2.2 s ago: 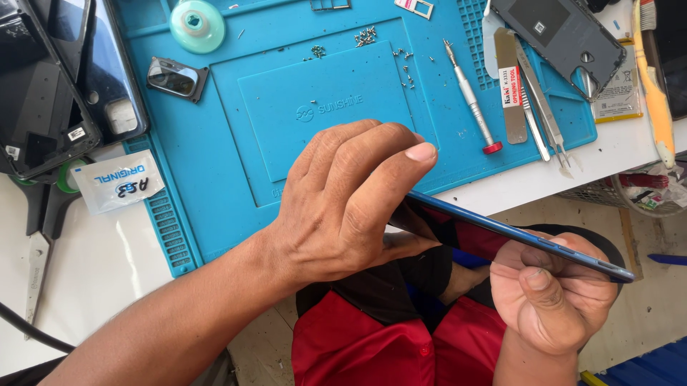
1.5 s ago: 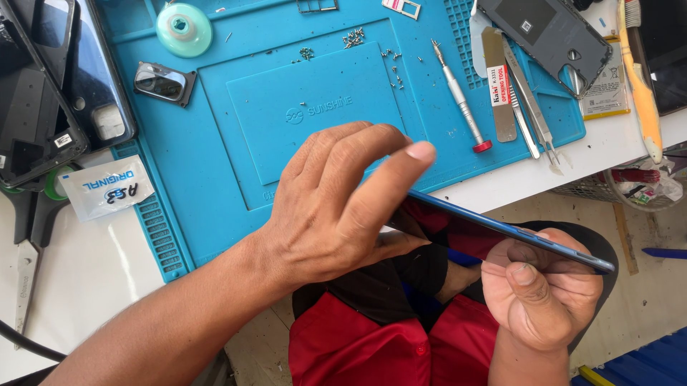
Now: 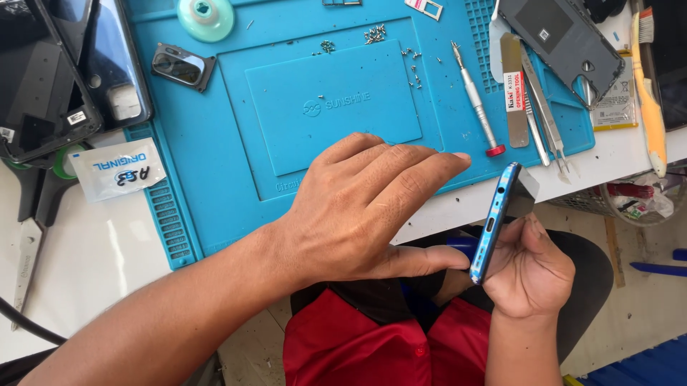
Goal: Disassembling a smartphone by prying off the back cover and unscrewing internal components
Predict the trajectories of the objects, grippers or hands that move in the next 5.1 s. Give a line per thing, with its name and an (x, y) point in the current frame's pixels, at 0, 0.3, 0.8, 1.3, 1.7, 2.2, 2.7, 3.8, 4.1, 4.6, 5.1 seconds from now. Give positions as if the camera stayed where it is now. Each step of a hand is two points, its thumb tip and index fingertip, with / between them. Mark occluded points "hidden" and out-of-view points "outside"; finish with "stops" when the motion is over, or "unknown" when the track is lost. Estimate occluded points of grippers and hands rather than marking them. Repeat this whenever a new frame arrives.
blue Oppo smartphone: (505, 220) (485, 251) (474, 187) (479, 184) (467, 188) (433, 181) (407, 170) (467, 173) (471, 173) (479, 172) (477, 174)
left hand: (473, 268)/(461, 160) (426, 193)/(446, 164) (457, 213)/(461, 197) (461, 209)/(448, 202) (455, 212)/(456, 185) (443, 209)/(444, 162) (417, 208)/(412, 157) (442, 164)/(441, 184) (446, 164)/(447, 179) (450, 160)/(447, 190) (448, 162)/(458, 181)
right hand: (531, 224)/(530, 225) (543, 239)/(523, 203) (574, 203)/(515, 145) (517, 211)/(473, 157) (510, 211)/(451, 148) (480, 202)/(422, 159) (451, 192)/(408, 168) (495, 194)/(454, 154) (496, 194)/(458, 156) (504, 196)/(481, 152) (503, 196)/(487, 152)

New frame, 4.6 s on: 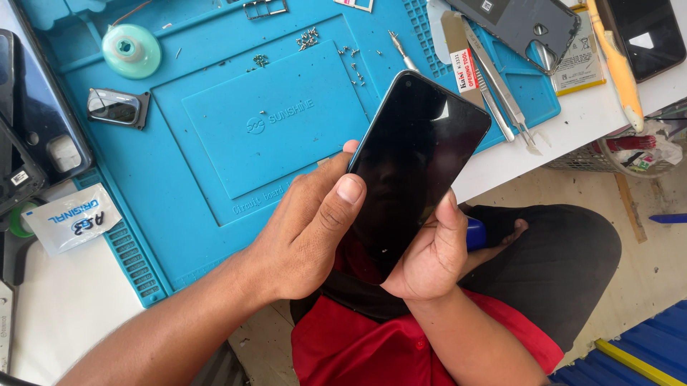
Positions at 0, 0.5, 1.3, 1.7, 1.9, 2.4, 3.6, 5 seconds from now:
blue Oppo smartphone: (410, 177) (410, 178) (359, 149) (340, 132) (347, 135) (377, 134) (394, 156) (395, 174)
left hand: (356, 179)/(376, 203) (356, 181)/(388, 191) (341, 141)/(352, 160) (323, 123)/(337, 147) (328, 130)/(342, 147) (355, 159)/(344, 173) (363, 185)/(344, 200) (373, 188)/(394, 194)
right hand: (450, 193)/(418, 151) (449, 193)/(427, 150) (430, 209)/(385, 165) (420, 215)/(372, 161) (422, 214)/(366, 164) (388, 219)/(367, 168) (363, 226)/(373, 163) (454, 210)/(365, 171)

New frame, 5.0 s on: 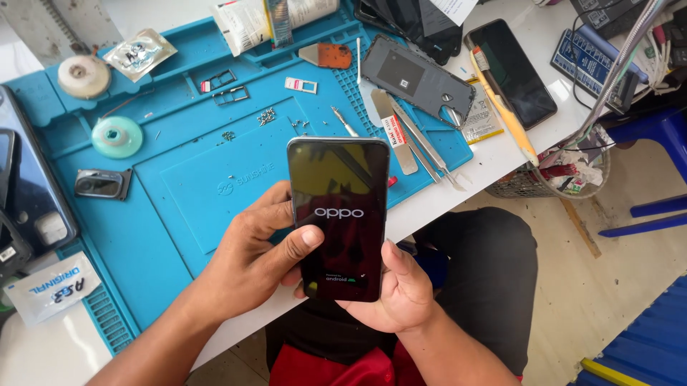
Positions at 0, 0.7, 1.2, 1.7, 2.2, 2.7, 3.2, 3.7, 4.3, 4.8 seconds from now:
blue Oppo smartphone: (339, 219) (299, 203) (293, 208) (297, 202) (290, 227) (279, 220) (283, 206) (284, 205) (277, 174) (282, 170)
left hand: (318, 231)/(340, 235) (122, 166)/(162, 125) (279, 259)/(275, 167) (305, 259)/(285, 164) (211, 168)/(212, 155) (233, 171)/(236, 172) (204, 151)/(204, 149) (222, 163)/(223, 171) (70, 121)/(118, 138) (72, 130)/(121, 141)
right hand: (389, 243)/(319, 219) (308, 250)/(312, 159) (298, 245)/(291, 172) (308, 240)/(308, 167) (308, 256)/(297, 182) (298, 255)/(287, 178) (303, 243)/(290, 167) (306, 232)/(289, 177) (315, 177)/(311, 175) (313, 153)/(309, 137)

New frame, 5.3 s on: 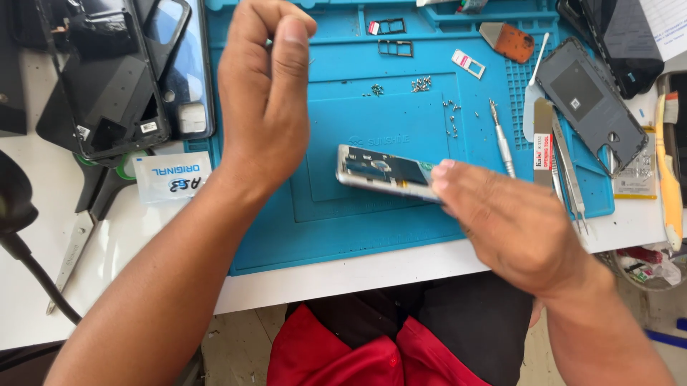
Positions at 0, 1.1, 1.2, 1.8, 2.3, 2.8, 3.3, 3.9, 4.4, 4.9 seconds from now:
blue Oppo smartphone: (413, 178) (409, 190) stops
silver screwdriver with red cap: (505, 150) (505, 150) (505, 150) (511, 181) (473, 210) (474, 211) (477, 212) (466, 211) (446, 201) (418, 186)
left hand: (289, 24)/(309, 36) (393, 113)/(388, 114) (396, 121)/(389, 123) (387, 126)/(381, 141) (406, 152)/(404, 164) (409, 158)/(401, 166) (412, 171)/(400, 171) (383, 125)/(389, 130) (385, 125)/(382, 132) (363, 103)/(370, 111)
right hand: (445, 205)/(440, 189) (437, 221)/(411, 205) (459, 219)/(454, 192) (531, 201)/(521, 193) (504, 228)/(487, 204) (504, 229)/(487, 206) (498, 221)/(493, 203) (481, 206)/(488, 205) (458, 194)/(465, 196) (413, 198)/(397, 181)

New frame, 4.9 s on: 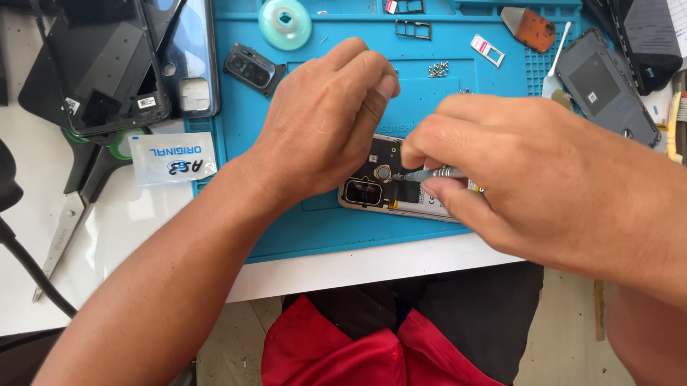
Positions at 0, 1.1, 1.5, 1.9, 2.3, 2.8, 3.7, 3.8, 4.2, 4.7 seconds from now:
blue Oppo smartphone: (416, 180) (416, 180) (416, 180) (421, 176) (419, 178) (420, 177) (424, 181) (425, 179) (425, 178) (433, 177)
silver screwdriver with red cap: (449, 172) (418, 163) (446, 152) (476, 140) (475, 155) (483, 150) (483, 162) (490, 161) (495, 159) (506, 139)
left hand: (386, 80)/(390, 91) (377, 124)/(396, 130) (370, 125)/(395, 134) (421, 179)/(420, 167) (436, 181)/(425, 175) (441, 187)/(425, 163) (441, 180)/(416, 174) (442, 181)/(427, 173) (438, 172)/(437, 174) (444, 162)/(446, 154)
right hand: (433, 186)/(417, 167) (398, 145)/(430, 96) (410, 160)/(430, 92) (433, 169)/(428, 99) (429, 184)/(413, 126) (447, 169)/(426, 112) (442, 169)/(439, 111) (442, 169)/(444, 111) (454, 163)/(459, 97) (478, 165)/(508, 76)

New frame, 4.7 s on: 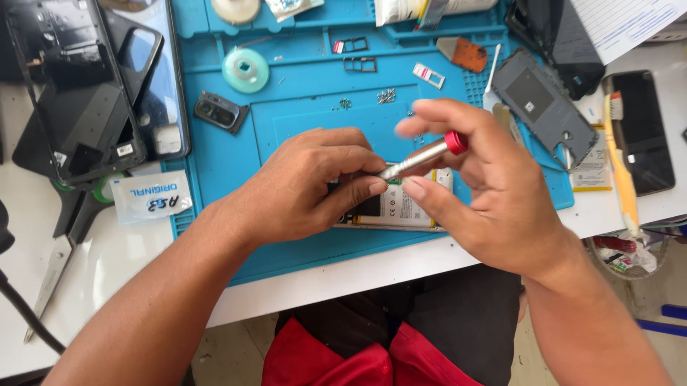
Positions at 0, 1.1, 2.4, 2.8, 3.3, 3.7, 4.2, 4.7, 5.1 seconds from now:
blue Oppo smartphone: (376, 197) (369, 201) (433, 190) (443, 185) (419, 188) (401, 192) (407, 191) (375, 193) (375, 193)
silver screwdriver with red cap: (413, 162) (417, 156) (456, 135) (458, 132) (473, 141) (470, 146) (460, 153) (436, 173) (433, 169)
left hand: (382, 184)/(388, 176) (379, 177)/(391, 179) (337, 157)/(333, 153) (302, 144)/(300, 164) (334, 158)/(330, 150) (338, 161)/(334, 154) (376, 174)/(374, 177) (329, 127)/(354, 121) (331, 133)/(357, 126)
right hand: (411, 184)/(422, 108) (415, 163)/(429, 102) (464, 138)/(491, 92) (457, 138)/(484, 81) (471, 150)/(513, 104) (468, 156)/(509, 114) (454, 162)/(526, 109) (417, 177)/(518, 129) (419, 171)/(479, 141)

